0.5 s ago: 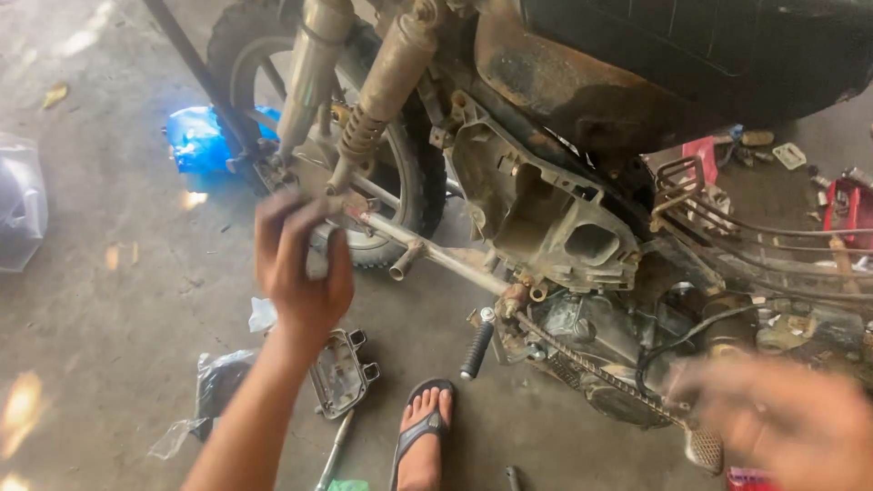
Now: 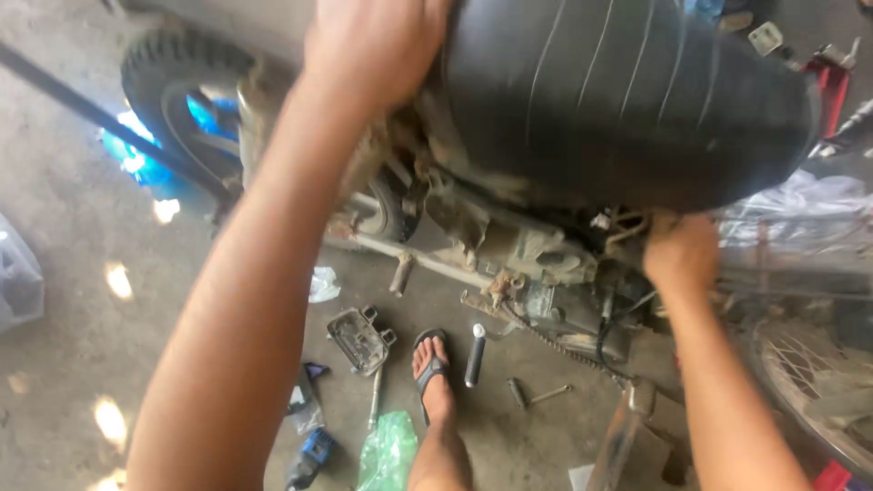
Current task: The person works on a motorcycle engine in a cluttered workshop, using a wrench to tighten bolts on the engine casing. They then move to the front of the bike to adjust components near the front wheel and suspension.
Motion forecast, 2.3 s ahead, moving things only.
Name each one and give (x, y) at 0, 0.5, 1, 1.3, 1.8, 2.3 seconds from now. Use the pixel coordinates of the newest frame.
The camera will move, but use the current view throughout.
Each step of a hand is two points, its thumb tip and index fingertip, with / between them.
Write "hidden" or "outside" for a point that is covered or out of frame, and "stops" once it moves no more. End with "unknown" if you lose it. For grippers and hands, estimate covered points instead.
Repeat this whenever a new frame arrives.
right hand: (663, 211)/(680, 207) (635, 230)/(675, 203) (642, 217)/(664, 192) (641, 224)/(658, 203) (644, 199)/(661, 180) (645, 203)/(658, 189)

